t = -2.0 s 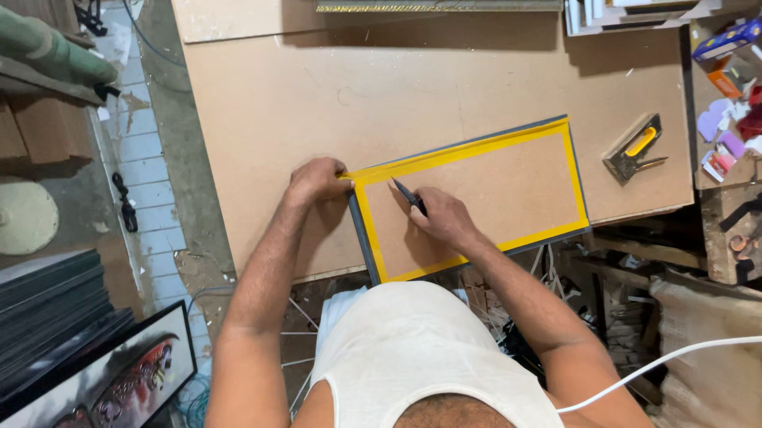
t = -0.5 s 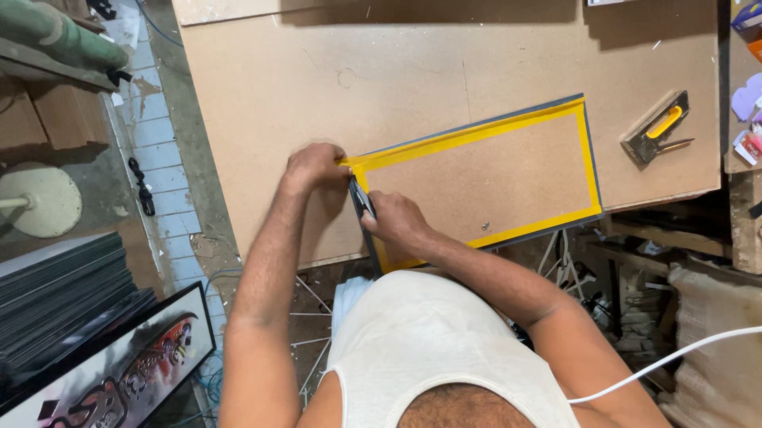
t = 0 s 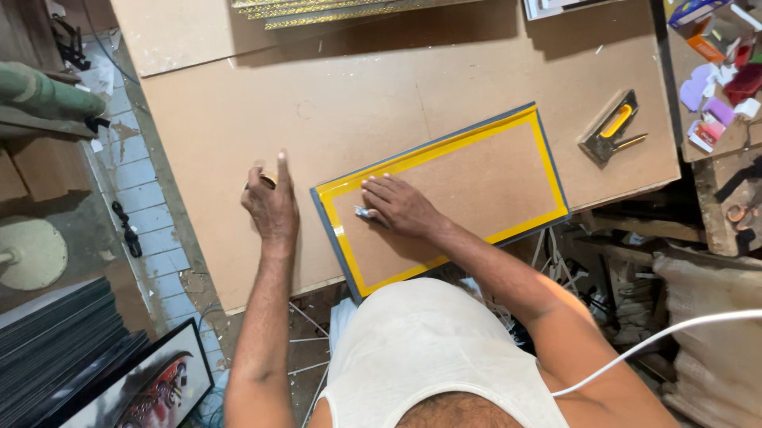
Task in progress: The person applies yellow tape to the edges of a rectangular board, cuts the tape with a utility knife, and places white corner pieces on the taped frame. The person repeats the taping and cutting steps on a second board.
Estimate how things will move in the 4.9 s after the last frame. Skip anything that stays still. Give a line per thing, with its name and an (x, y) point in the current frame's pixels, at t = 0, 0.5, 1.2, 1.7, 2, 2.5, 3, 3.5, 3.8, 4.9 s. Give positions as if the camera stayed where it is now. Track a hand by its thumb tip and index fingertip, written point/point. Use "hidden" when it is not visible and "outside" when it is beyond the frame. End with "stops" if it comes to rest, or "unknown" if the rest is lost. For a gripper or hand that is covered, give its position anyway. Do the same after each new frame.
picture frame with yellow-taped back: (443, 200) (462, 197) (475, 193) (467, 201) (487, 200) stops
black utility knife: (368, 213) (406, 222) (406, 222) (406, 222) (410, 229) (509, 173) (539, 164) (558, 145) (574, 122) (598, 124)
left hand: (290, 181)/(285, 161) (384, 179)/(381, 174) (390, 166)/(385, 167) (384, 173)/(380, 169) (421, 206)/(398, 197) (560, 194)/(559, 175) (589, 181)/(591, 163) (601, 163)/(606, 140) (613, 140)/(616, 116) (619, 149)/(625, 126)
right hand: (369, 217)/(368, 196) (473, 162)/(470, 143) (470, 150)/(467, 136) (564, 117)/(569, 101) (624, 155)/(640, 134) outside/(758, 221) outside outside outside outside

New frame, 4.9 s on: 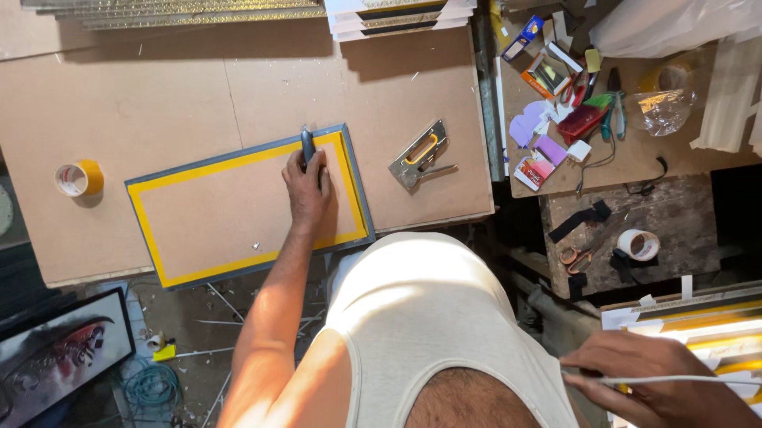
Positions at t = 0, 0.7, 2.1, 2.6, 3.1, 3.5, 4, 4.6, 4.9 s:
picture frame with yellow-taped back: (251, 208) (251, 208) (251, 208) (251, 208) (251, 208) (251, 208) (251, 208) (237, 213) (238, 215)
black utility knife: (307, 147) (310, 146) (257, 232) (257, 232) (257, 232) (257, 232) (308, 148) (365, 91) (365, 91)
left hand: (322, 173)/(319, 152) (327, 170)/(323, 148) outside unknown
right hand: (583, 387)/(571, 365) (576, 372)/(575, 366) unknown

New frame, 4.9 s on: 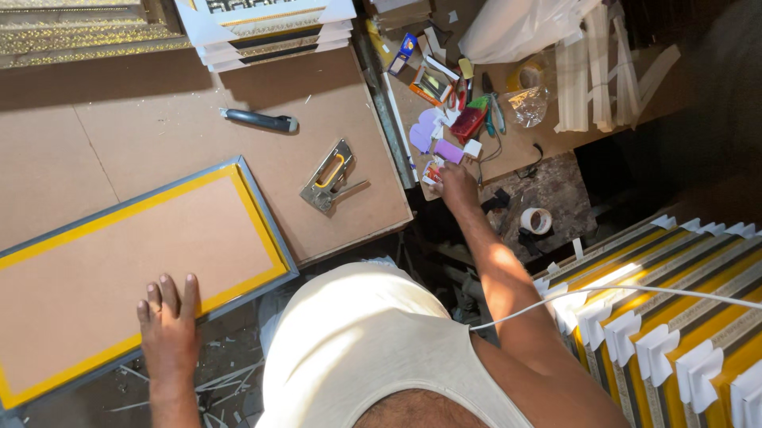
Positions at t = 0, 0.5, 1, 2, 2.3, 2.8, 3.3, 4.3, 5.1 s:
picture frame with yellow-taped back: (129, 281) (121, 258) outside outside outside outside outside (59, 286) (57, 289)
metal staple gun with yellow grip: (329, 177) (329, 177) (329, 177) (329, 177) (329, 177) (329, 177) (329, 177) (324, 174) (289, 219)
white corner piece: hidden hidden hidden (170, 166) (185, 162) (183, 182) (193, 244) (235, 217) (229, 218)
left hand: (186, 311)/(190, 276) (99, 287)/(79, 268) (182, 211)/(169, 190) (158, 172)/(122, 142) (162, 172)/(149, 156) (177, 198)/(165, 176) (77, 315)/(45, 279) (243, 234)/(231, 217) (242, 234)/(229, 218)
right hand: (429, 186)/(436, 167) (417, 175)/(426, 162) (403, 137)/(401, 132) (215, 178)/(221, 164) (209, 174)/(219, 157) (195, 194)/(204, 172) (209, 251)/(215, 232) (304, 213)/(295, 172) (248, 235)/(273, 225)

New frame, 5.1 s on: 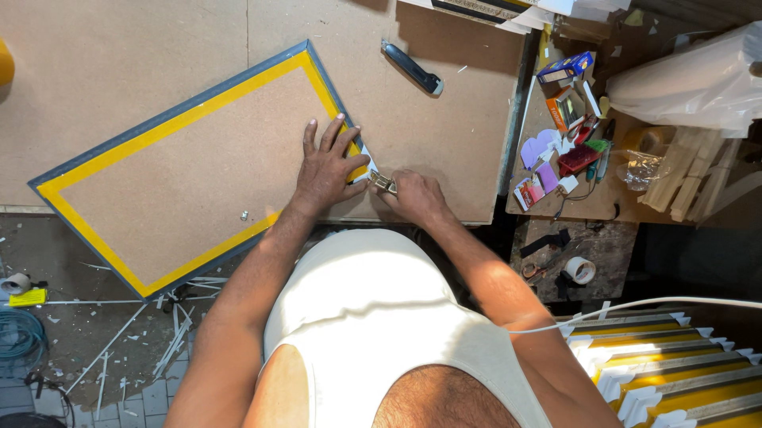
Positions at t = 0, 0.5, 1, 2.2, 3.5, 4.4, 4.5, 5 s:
picture frame with yellow-taped back: (205, 170) (213, 173) (183, 214) (434, 220) (504, 298) (483, 351) (473, 342) (293, 188)
metal staple gun with yellow grip: (391, 184) (422, 168) (454, 154) stops
white corner piece: (367, 168) (367, 170) (371, 182) hidden hidden hidden hidden (255, 41)
white corner piece: hidden hidden hidden hidden (592, 215) (560, 379) (574, 416) (420, 223)
left hand: (367, 187)/(363, 167) (295, 179)/(265, 141) (27, 342)/(2, 329) (468, 259)/(442, 239) (650, 265)/(748, 284) (517, 406)/(530, 394) outside/(414, 423) (373, 266)/(376, 236)
right hand: (376, 191)/(397, 191) (394, 190)/(418, 168) (362, 186)/(360, 169) (552, 171)/(571, 164) (550, 187)/(584, 166) (573, 415)/(587, 349) outside/(589, 378) (436, 229)/(438, 228)

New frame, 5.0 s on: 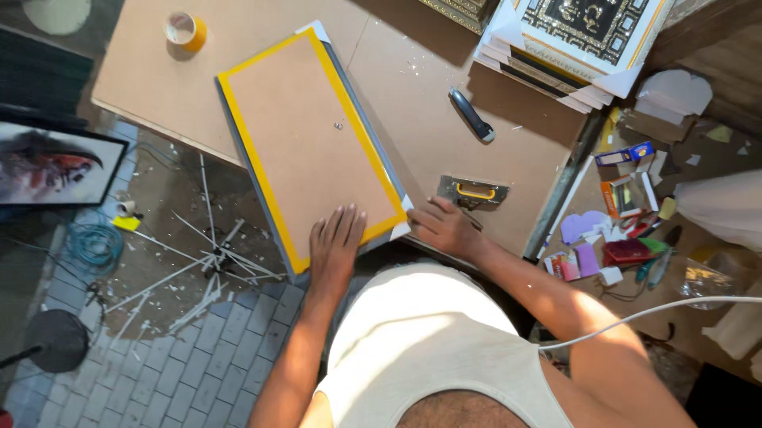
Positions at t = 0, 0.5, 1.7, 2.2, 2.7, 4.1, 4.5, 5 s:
picture frame with yellow-taped back: (310, 149) (296, 137) (302, 155) (299, 149) (323, 158) (305, 117) (295, 111) (253, 128)
metal staple gun with yellow grip: (473, 194) (473, 194) (442, 219) (478, 201) stops
white corner piece: (404, 220) (412, 206) (409, 205) (421, 205) (436, 204) hidden hidden hidden
white corner piece: hidden hidden hidden hidden hidden (438, 164) (432, 166) (396, 188)
left hand: (350, 241)/(361, 214) (412, 229)/(412, 201) (407, 217)/(402, 194) (298, 196)/(264, 179) (344, 168)/(324, 160) (424, 159)/(434, 142) (409, 170)/(426, 153) (282, 150)/(290, 119)
right hand: (417, 232)/(418, 230) (432, 220)/(422, 204) (417, 222)/(439, 219) (407, 224)/(401, 204) (517, 203)/(543, 179) (436, 177)/(447, 174) (428, 176)/(443, 169) (393, 201)/(413, 195)

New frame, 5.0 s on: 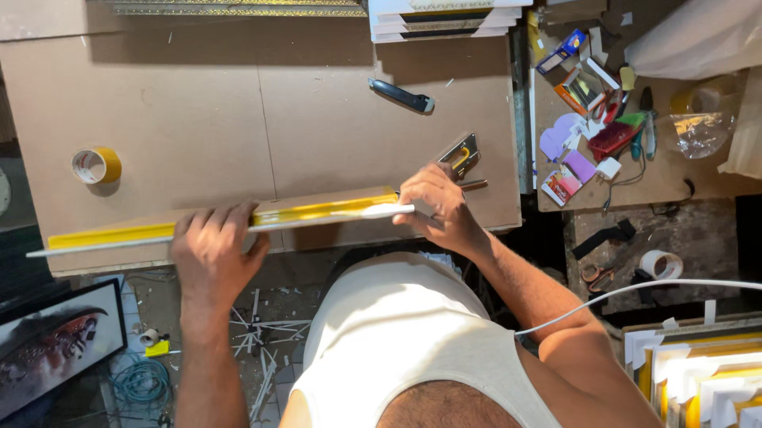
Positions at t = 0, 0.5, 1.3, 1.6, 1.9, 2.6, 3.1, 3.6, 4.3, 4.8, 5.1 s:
picture frame with yellow-taped back: (226, 228) (258, 221) (249, 225) (243, 229) (243, 225) (253, 225) (218, 257) (261, 277) (316, 199) (314, 216) (315, 219)
metal staple gun with yellow grip: (460, 158) (460, 158) (461, 182) (435, 204) (408, 201) (427, 192) (457, 175) stops
white corner piece: hidden (140, 251) (125, 261) (128, 260) (128, 257) (133, 260) (41, 284) hidden hidden (22, 387) (15, 385)
white corner piece: (387, 210) (377, 190) (377, 192) (377, 196) (375, 193) (375, 196) (368, 185) hidden hidden hidden hidden
white corner piece: hidden hidden hidden hidden hidden hidden hidden hidden hidden (412, 99) (345, 134)
left hand: (263, 230)/(255, 200) (323, 244)/(326, 209) (381, 208)/(374, 187) (380, 210)/(372, 191) (379, 209)/(373, 189) (328, 216)/(300, 188) (137, 354)/(95, 352) (195, 345)/(231, 354) (319, 218)/(267, 211) (389, 163)/(331, 139) (350, 168)/(285, 123)
right hand: (390, 222)/(405, 206) (392, 199)/(385, 193) (441, 207)/(445, 176) (423, 215)/(436, 210) (396, 212)/(410, 207) (393, 209)/(417, 197) (369, 217)/(363, 201) (430, 175)/(437, 153) (604, 117)/(599, 119) (476, 90)/(487, 68) (390, 128)/(400, 97)

